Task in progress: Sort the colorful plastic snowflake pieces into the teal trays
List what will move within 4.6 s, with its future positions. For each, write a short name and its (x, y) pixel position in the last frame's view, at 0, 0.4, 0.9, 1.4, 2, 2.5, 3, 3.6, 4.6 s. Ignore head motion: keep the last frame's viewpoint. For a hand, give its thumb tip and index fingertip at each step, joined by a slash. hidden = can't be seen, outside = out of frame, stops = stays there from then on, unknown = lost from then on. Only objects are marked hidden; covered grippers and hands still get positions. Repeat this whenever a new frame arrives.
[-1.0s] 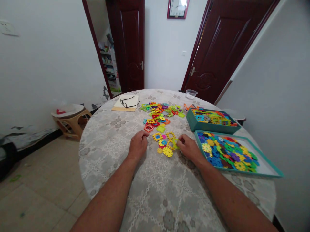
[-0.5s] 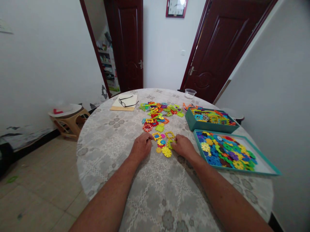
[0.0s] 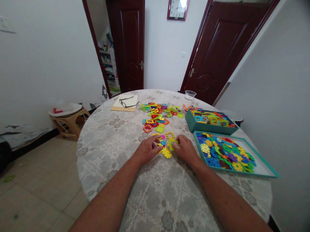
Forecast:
bunch of yellow plastic frame pieces: (170, 139) (164, 140) (157, 143) (161, 144) (160, 145) (156, 141) (155, 142) (154, 143) (151, 143)
left hand: (161, 148)/(162, 138) (158, 145)/(159, 142) (154, 148)/(154, 144) (153, 147)/(154, 147) (153, 147)/(153, 147) (149, 145)/(152, 143) (149, 146)/(151, 145) (148, 145)/(152, 143) (147, 144)/(151, 134)
right hand: (175, 143)/(176, 143) (169, 142)/(167, 139) (176, 140)/(175, 140) (172, 140)/(169, 141) (169, 141)/(167, 142) (166, 142)/(162, 139) (161, 139)/(159, 139) (159, 143)/(160, 142) (154, 141)/(151, 142)

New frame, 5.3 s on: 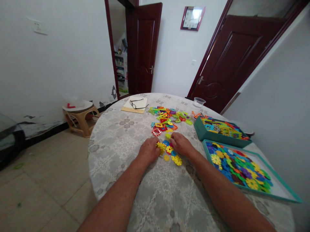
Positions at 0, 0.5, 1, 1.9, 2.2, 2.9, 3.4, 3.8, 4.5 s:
bunch of yellow plastic frame pieces: (161, 146) (160, 145) (159, 145) (219, 112) (217, 118) hidden hidden hidden hidden
bunch of red, orange and yellow frame pieces: (160, 128) (160, 128) (160, 128) (160, 128) (160, 128) (160, 128) (161, 125) (161, 127) (169, 153)
left hand: (156, 148)/(159, 146) (155, 148)/(158, 139) (155, 149)/(158, 145) (160, 146)/(161, 145) (160, 146)/(161, 145) (156, 141)/(157, 132) (162, 129)/(158, 120) (167, 125)/(166, 119) (177, 146)/(177, 139)
right hand: (171, 140)/(171, 141) (166, 143)/(166, 145) (162, 152)/(158, 144) (223, 116)/(221, 111) (222, 118)/(219, 117) (174, 165)/(173, 152) (177, 164)/(174, 152) (173, 166)/(171, 151) (176, 165)/(173, 162)

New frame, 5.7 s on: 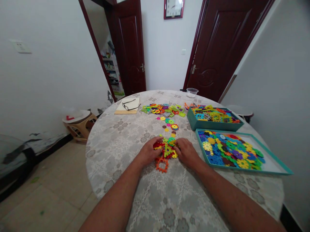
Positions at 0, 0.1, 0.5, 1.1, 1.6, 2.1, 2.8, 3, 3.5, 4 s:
lime green plastic frame pieces: (168, 148) (167, 148) (165, 153) (178, 141) (180, 139) (175, 142) (166, 149) (165, 149) (173, 141) (193, 104)
left hand: (160, 151)/(164, 139) (161, 152)/(164, 139) (156, 153)/(162, 144) (150, 137)/(151, 141) (146, 135)/(149, 138) (149, 137)/(150, 141) (157, 139)/(160, 142) (159, 141)/(163, 145) (152, 136)/(153, 138) (152, 136)/(153, 139)
right hand: (176, 147)/(176, 147) (177, 146)/(176, 146) (171, 158)/(166, 155) (178, 144)/(178, 137) (183, 140)/(185, 139) (175, 146)/(176, 145) (168, 153)/(164, 145) (166, 153)/(163, 149) (175, 144)/(173, 140) (195, 101)/(198, 98)

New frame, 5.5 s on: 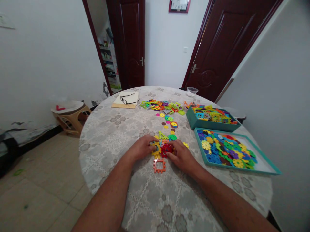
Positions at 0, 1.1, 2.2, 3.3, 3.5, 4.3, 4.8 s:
orange square plastic frame: (159, 166) (159, 166) (159, 166) (169, 149) (170, 148) (171, 149) (169, 154)
left hand: (155, 148)/(159, 142) (157, 151)/(164, 149) (163, 152)/(163, 150) (159, 153)/(159, 150) (159, 152)/(158, 150) (160, 151)/(163, 148) (161, 154)/(166, 144)
right hand: (168, 153)/(166, 145) (172, 153)/(169, 154) (167, 150)/(167, 151) (171, 148)/(169, 144) (170, 149)/(170, 146) (170, 153)/(169, 154) (172, 156)/(168, 156)

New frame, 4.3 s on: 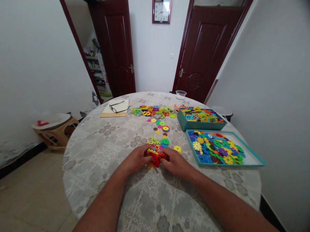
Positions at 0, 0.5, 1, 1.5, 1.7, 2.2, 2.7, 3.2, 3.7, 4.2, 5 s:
bunch of red, orange and yellow frame pieces: (156, 157) (158, 160) (158, 156) (160, 158) (159, 156) (182, 133) (218, 111) hidden hidden hidden hidden
red frame with blue gear: hidden hidden hidden hidden hidden (152, 148) (152, 148) (152, 147) (153, 151) (156, 151) (165, 143)
left hand: (152, 159)/(155, 156) (154, 161)/(159, 151) (155, 160)/(152, 157) (156, 161)/(160, 150) (156, 162)/(160, 147) (150, 144)/(150, 140) (147, 145)/(147, 142) (149, 150)/(150, 144) (152, 156)/(152, 148) (157, 155)/(157, 146) (152, 154)/(155, 148)
right hand: (163, 160)/(162, 161) (165, 163)/(161, 163) (169, 153)/(167, 155) (161, 163)/(157, 157) (160, 165)/(157, 150) (179, 136)/(180, 131) (215, 111)/(221, 109) (211, 122)/(208, 120) (161, 157)/(159, 148) (159, 156)/(155, 151) (169, 144)/(167, 145)

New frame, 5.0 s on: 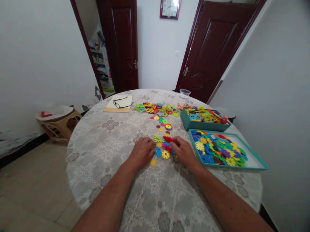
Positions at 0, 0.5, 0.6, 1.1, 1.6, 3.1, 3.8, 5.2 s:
red frame with blue gear: (168, 141) (196, 115) (200, 112) hidden hidden hidden hidden hidden
blue snowflake disc: (158, 153) (158, 153) (158, 153) (158, 153) (158, 153) (152, 152) (185, 139) hidden
left hand: (154, 151)/(157, 146) (154, 151)/(156, 144) (154, 151)/(155, 144) (151, 150)/(154, 143) (151, 151)/(155, 143) (146, 152)/(149, 145) (152, 166)/(156, 156) (165, 162)/(166, 157)
right hand: (172, 142)/(170, 143) (200, 119)/(198, 115) (203, 115)/(202, 111) (185, 138)/(182, 136) (178, 151)/(179, 148) (154, 155)/(153, 151) (184, 141)/(181, 139) (176, 158)/(176, 153)

